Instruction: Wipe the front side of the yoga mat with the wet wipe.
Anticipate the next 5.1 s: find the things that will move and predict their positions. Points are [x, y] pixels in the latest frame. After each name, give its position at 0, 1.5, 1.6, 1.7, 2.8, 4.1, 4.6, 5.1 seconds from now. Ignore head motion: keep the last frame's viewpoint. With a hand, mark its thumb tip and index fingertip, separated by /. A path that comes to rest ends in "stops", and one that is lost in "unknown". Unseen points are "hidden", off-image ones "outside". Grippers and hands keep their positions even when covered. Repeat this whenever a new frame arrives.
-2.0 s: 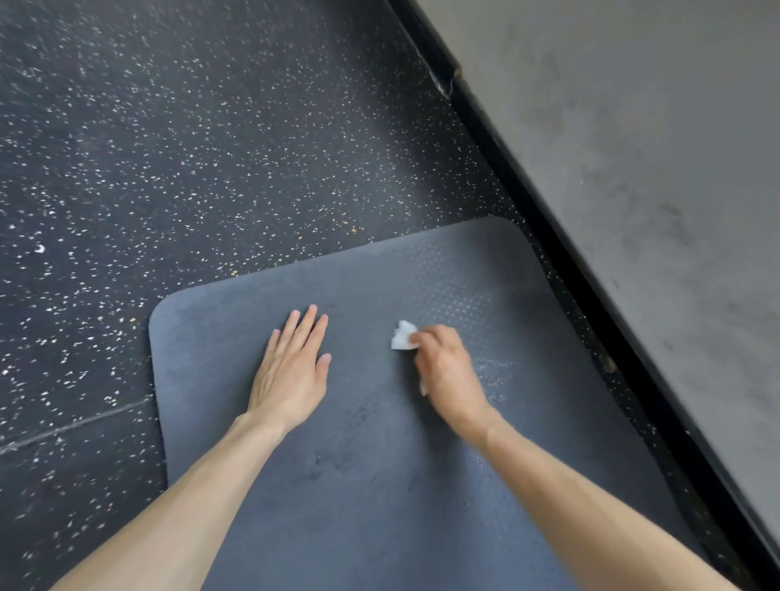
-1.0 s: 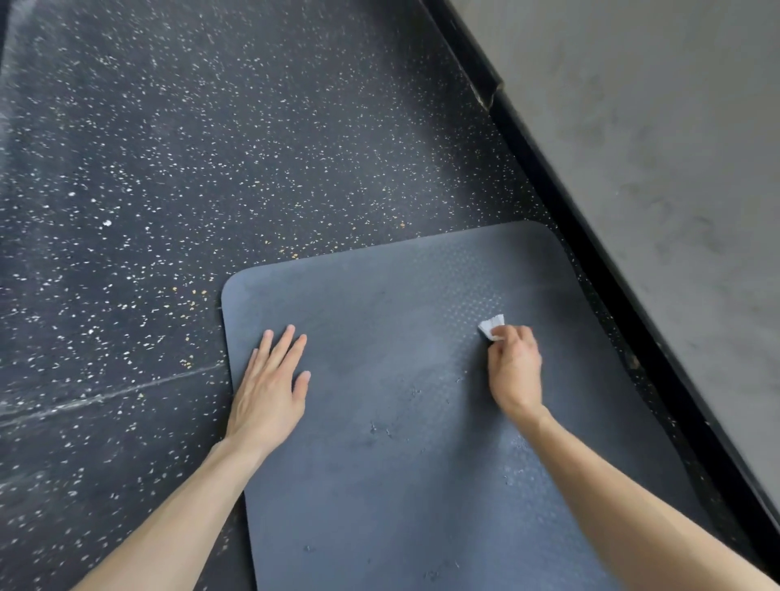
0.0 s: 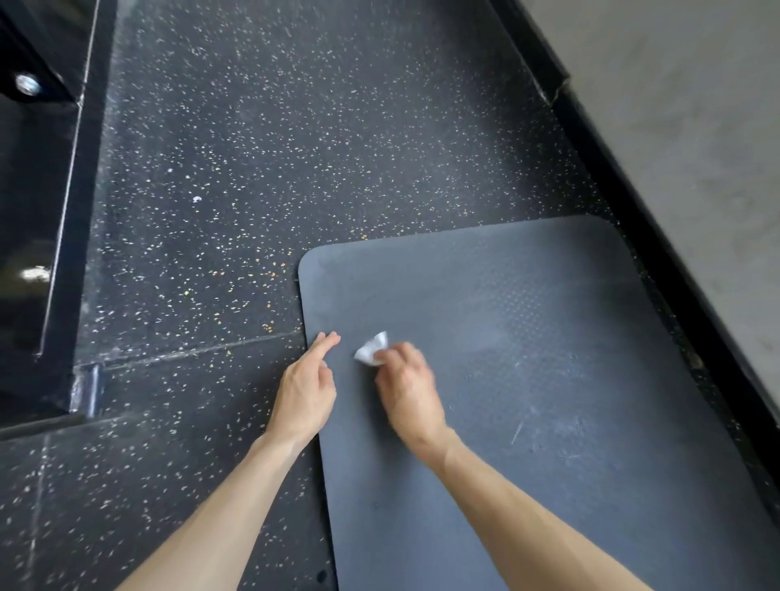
white wet wipe: [372, 350] [471, 377] [527, 350] [582, 343] [555, 346] [541, 351] [602, 359] [456, 385]
left hand: [313, 367]/[335, 334] [480, 348]/[466, 324] [484, 356]/[468, 329] [482, 355]/[465, 331] [535, 337]/[531, 305] [470, 361]/[464, 322] [428, 354]/[423, 319] [380, 369]/[383, 336]
right hand: [391, 370]/[378, 358] [477, 385]/[468, 376] [544, 360]/[526, 358] [604, 353]/[586, 345] [571, 366]/[559, 357] [554, 367]/[544, 355] [621, 379]/[603, 369] [480, 403]/[466, 395]

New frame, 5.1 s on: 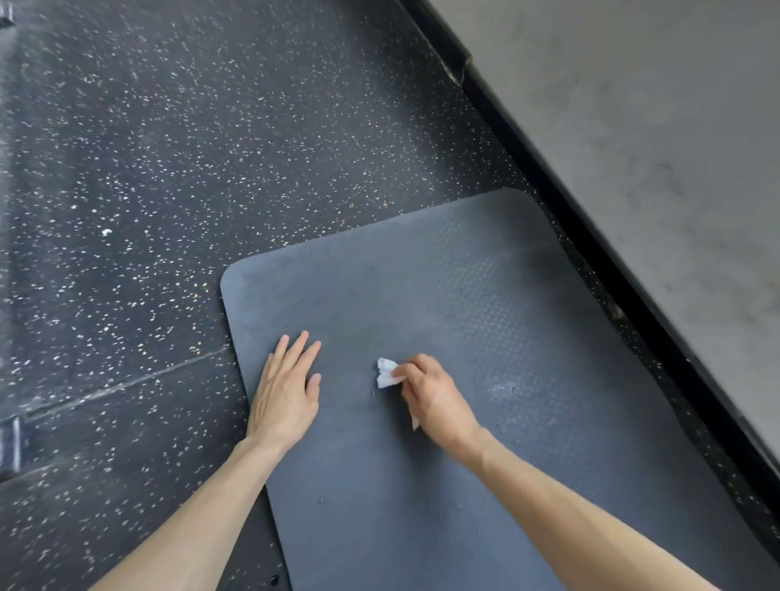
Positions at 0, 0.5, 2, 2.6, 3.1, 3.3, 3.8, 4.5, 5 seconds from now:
white wet wipe: [389, 374] [355, 375] [375, 419] [466, 379] [566, 354] [521, 360] [617, 351] [635, 368] [587, 376]
left hand: [313, 371]/[313, 338] [276, 385]/[298, 349] [365, 386]/[332, 354] [447, 369]/[454, 335] [463, 372]/[465, 336] [476, 370]/[470, 338] [485, 367]/[486, 325] [496, 376]/[483, 328] [495, 376]/[484, 327]
right hand: [414, 387]/[400, 382] [369, 390]/[359, 378] [404, 436]/[387, 427] [481, 400]/[468, 391] [583, 372]/[570, 362] [533, 384]/[523, 372] [632, 370]/[624, 356] [649, 384]/[638, 371] [608, 397]/[595, 384]

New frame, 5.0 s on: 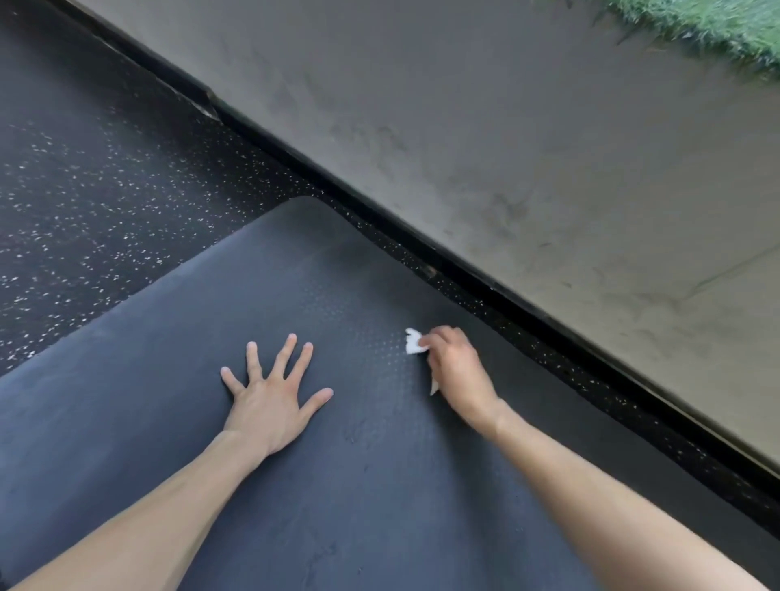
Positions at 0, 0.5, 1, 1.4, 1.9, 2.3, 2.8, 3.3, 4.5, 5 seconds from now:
white wet wipe: [416, 344] [328, 410] [401, 367] [403, 373] [294, 445] [324, 417] [326, 427] [230, 515] outside [262, 520]
left hand: [328, 388]/[305, 343] [322, 389]/[306, 343] [275, 430]/[265, 388] [244, 452]/[217, 408] [185, 506]/[156, 460] [165, 535]/[129, 488] [131, 576]/[103, 522] outside/[91, 542] outside/[103, 540] outside/[90, 553]
right hand: [440, 354]/[426, 348] [352, 428]/[336, 424] [416, 384]/[404, 377] [424, 390]/[410, 383] [332, 460]/[310, 450] [331, 436]/[323, 429] [352, 440]/[338, 434] [268, 523]/[249, 516] outside [295, 540]/[267, 527]

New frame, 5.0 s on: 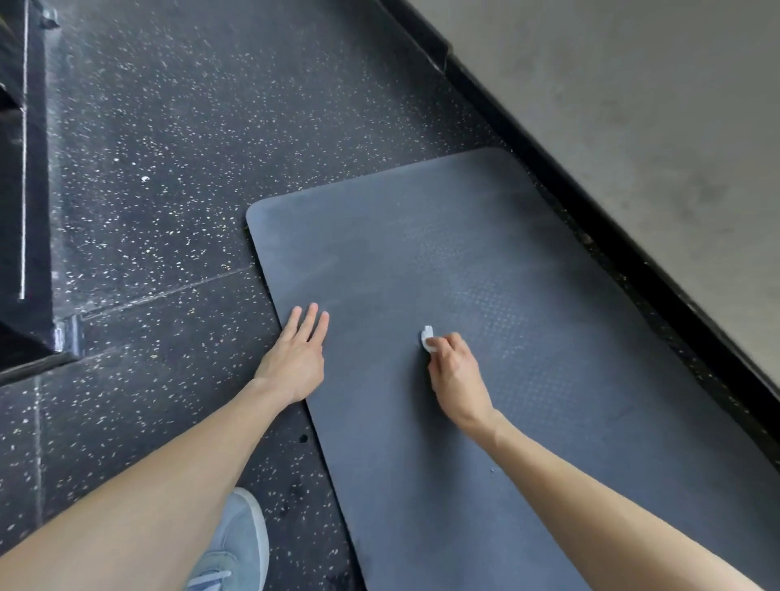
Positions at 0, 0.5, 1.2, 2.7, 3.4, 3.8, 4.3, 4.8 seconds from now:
white wet wipe: [428, 339] [457, 345] [513, 341] [592, 307] [583, 310] [615, 328] [546, 343] [555, 353]
left hand: [312, 342]/[311, 316] [345, 347]/[336, 309] [407, 339]/[422, 312] [527, 327]/[520, 292] stops
right hand: [444, 362]/[431, 343] [477, 366]/[466, 354] [536, 361]/[523, 349] [599, 324]/[594, 313] [594, 334]/[585, 323] [631, 342]/[621, 330] [565, 363]/[552, 353] [576, 373]/[565, 358]

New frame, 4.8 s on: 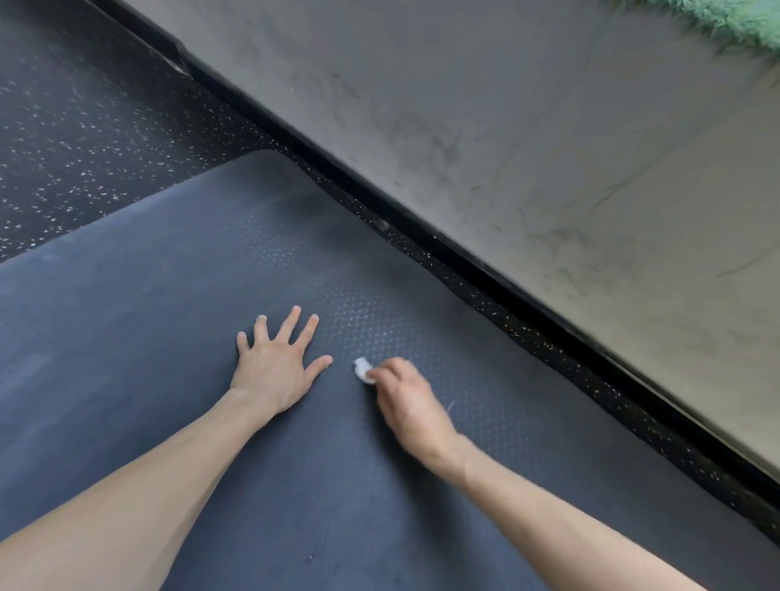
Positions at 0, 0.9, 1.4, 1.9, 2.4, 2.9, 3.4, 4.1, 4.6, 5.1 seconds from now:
white wet wipe: [364, 370] [400, 349] [363, 368] [420, 352] [342, 386] [231, 441] [317, 391] [350, 401] [207, 518] outside
left hand: [329, 354]/[313, 312] [328, 354]/[311, 313] [269, 413]/[264, 368] [256, 417]/[246, 372] [181, 462]/[169, 413] [141, 476]/[159, 423] [137, 482]/[137, 430] [110, 542]/[89, 488] [103, 541]/[93, 483] [89, 572]/[105, 512]
right hand: [390, 384]/[376, 372] [424, 362]/[410, 352] [379, 384]/[368, 369] [438, 365]/[427, 362] [371, 400]/[359, 396] [262, 459]/[239, 446] [337, 416]/[324, 404] [375, 421]/[365, 409] [240, 524]/[231, 517] outside

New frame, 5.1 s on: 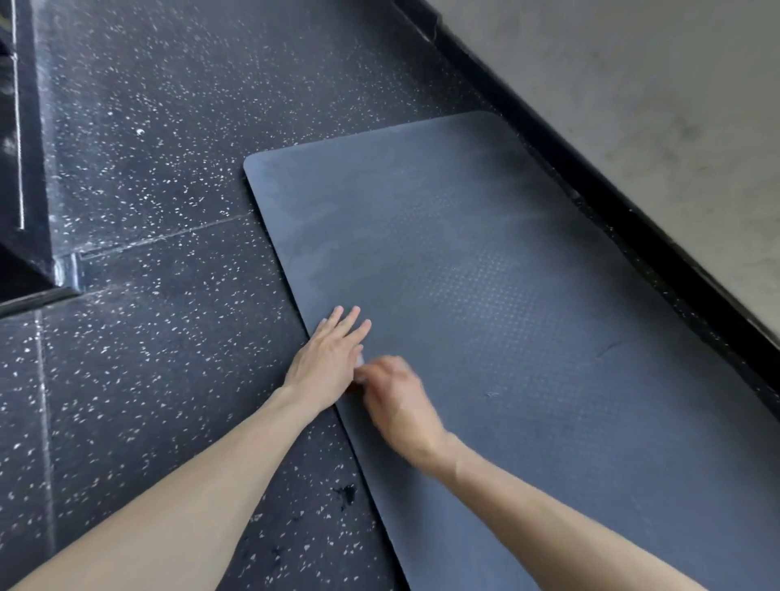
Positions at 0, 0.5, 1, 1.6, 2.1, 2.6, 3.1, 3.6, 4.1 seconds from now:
white wet wipe: [360, 370] [451, 336] [430, 377] [456, 386] [427, 425] [497, 390] [593, 354] [550, 359] [544, 334]
left hand: [354, 339]/[364, 310] [340, 340]/[366, 311] [341, 355]/[361, 315] [401, 370]/[383, 319] [425, 367]/[404, 322] [439, 381]/[428, 352] [490, 356]/[482, 328] [541, 327]/[546, 298] [530, 329]/[546, 298]
right hand: [381, 383]/[362, 375] [470, 360]/[458, 349] [450, 391]/[439, 383] [473, 407]/[462, 393] [454, 437]/[433, 428] [518, 415]/[503, 394] [604, 364]/[599, 354] [569, 376]/[561, 370] [554, 352]/[539, 341]

